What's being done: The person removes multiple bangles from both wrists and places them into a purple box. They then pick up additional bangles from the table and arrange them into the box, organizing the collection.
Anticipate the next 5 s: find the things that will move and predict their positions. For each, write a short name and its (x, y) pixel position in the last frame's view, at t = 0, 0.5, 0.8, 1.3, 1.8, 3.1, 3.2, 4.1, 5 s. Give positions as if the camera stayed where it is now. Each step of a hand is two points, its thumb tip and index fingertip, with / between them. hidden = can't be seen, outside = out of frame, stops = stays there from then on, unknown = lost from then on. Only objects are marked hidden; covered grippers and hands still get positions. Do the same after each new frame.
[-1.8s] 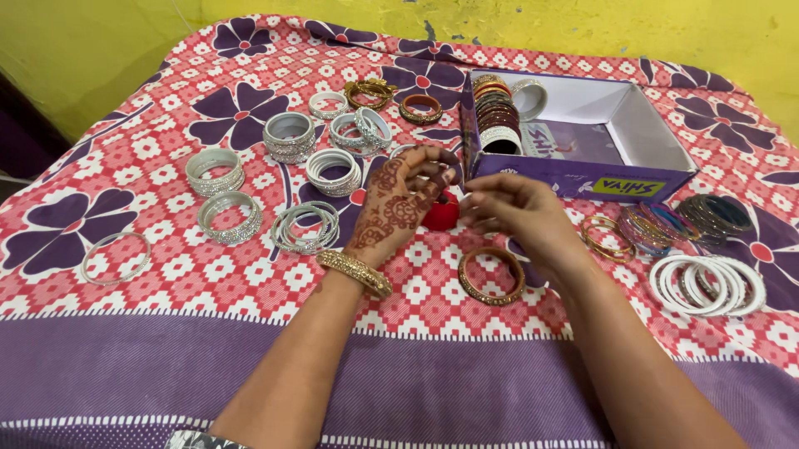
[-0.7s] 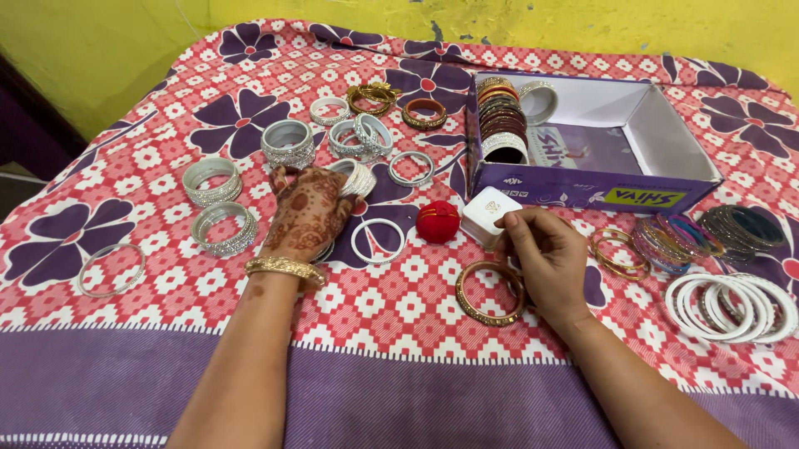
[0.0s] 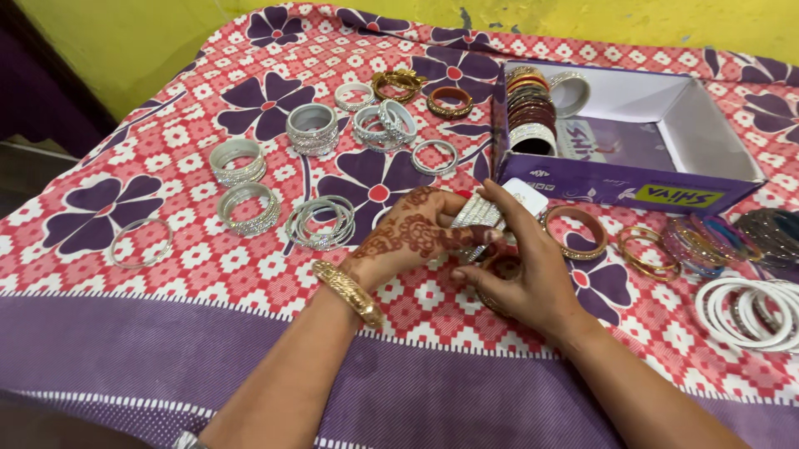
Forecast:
stack of white bangles: (478, 224) (482, 249) (479, 255) (480, 256) (483, 262) hidden hidden hidden (476, 255)
white rhinestone bangle: hidden hidden hidden hidden (438, 206) (452, 248) (449, 244) (402, 189) (400, 187)
white rhinestone bangle: hidden hidden hidden hidden (448, 204) (461, 245) (458, 241) (403, 181) (402, 179)
left hand: (482, 232)/(478, 220) (482, 254)/(474, 231) (477, 251)/(462, 242) (477, 252)/(455, 254) (409, 168)/(443, 163) (498, 257)/(547, 207) (499, 246)/(544, 207) (445, 184)/(461, 158) (444, 181)/(445, 124)
right hand: (457, 275)/(489, 181) (454, 282)/(473, 205) (458, 280)/(473, 205) (454, 287)/(480, 200) (469, 268)/(494, 195) (480, 294)/(480, 255) (477, 289)/(473, 256) (433, 180)/(403, 193) (434, 192)/(386, 198)

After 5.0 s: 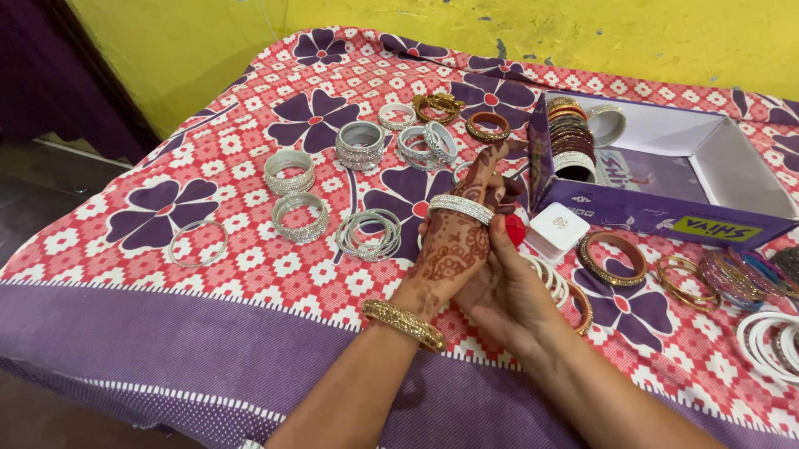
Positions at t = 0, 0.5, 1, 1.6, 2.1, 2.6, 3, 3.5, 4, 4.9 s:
white rhinestone bangle: (461, 210) (458, 207) (468, 209) (469, 208) (464, 215) (473, 209) (464, 206) (442, 217) (392, 286) hidden
white rhinestone bangle: (463, 202) (461, 200) (474, 202) (472, 200) (478, 209) (484, 199) (486, 196) (477, 194) (457, 192) (479, 206)
left hand: (502, 206)/(505, 152) (499, 214)/(515, 169) (494, 189)/(536, 167) (404, 240)/(424, 202) (519, 188)/(554, 166) (432, 249)/(418, 224) (462, 216)/(482, 189) (518, 146)/(555, 149) (502, 170)/(535, 158) (526, 182)/(536, 139)
right hand: (502, 217)/(446, 219) (499, 217)/(439, 219) (506, 227)/(447, 206) (518, 225)/(432, 230) (487, 237)/(425, 229) (517, 220)/(443, 213) (491, 224)/(423, 222) (473, 229)/(440, 235) (431, 298)/(405, 293) (523, 217)/(452, 207)

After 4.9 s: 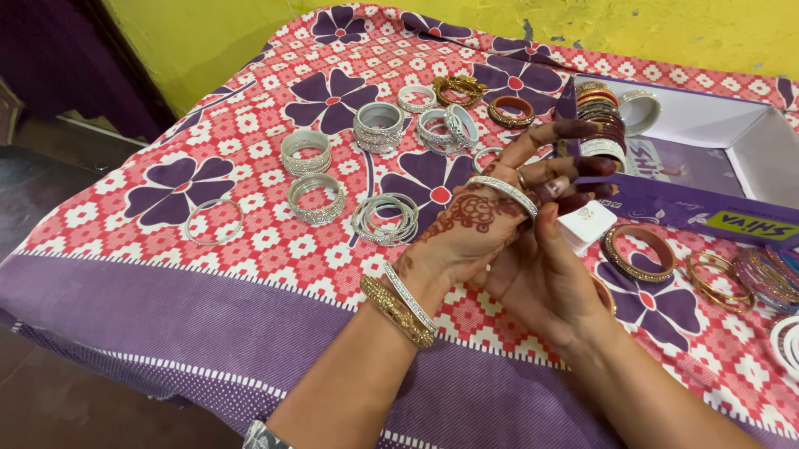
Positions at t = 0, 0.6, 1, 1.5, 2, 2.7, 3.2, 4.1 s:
white rhinestone bangle: (504, 193) (502, 198) (504, 197) (506, 198) (495, 204) (496, 201) (485, 211) (488, 231)
left hand: (558, 169)/(570, 125) (557, 189)/(585, 165) (556, 204)/(585, 176) (534, 209)/(555, 176) (442, 253)/(443, 202) (469, 219)/(463, 178) (484, 203)/(508, 179) (545, 196)/(574, 173)
right hand: (553, 206)/(475, 193) (544, 221)/(496, 188) (550, 223)/(495, 186) (557, 200)/(485, 178) (543, 204)/(477, 197) (536, 195)/(479, 182) (532, 205)/(490, 187) (517, 229)/(479, 197)

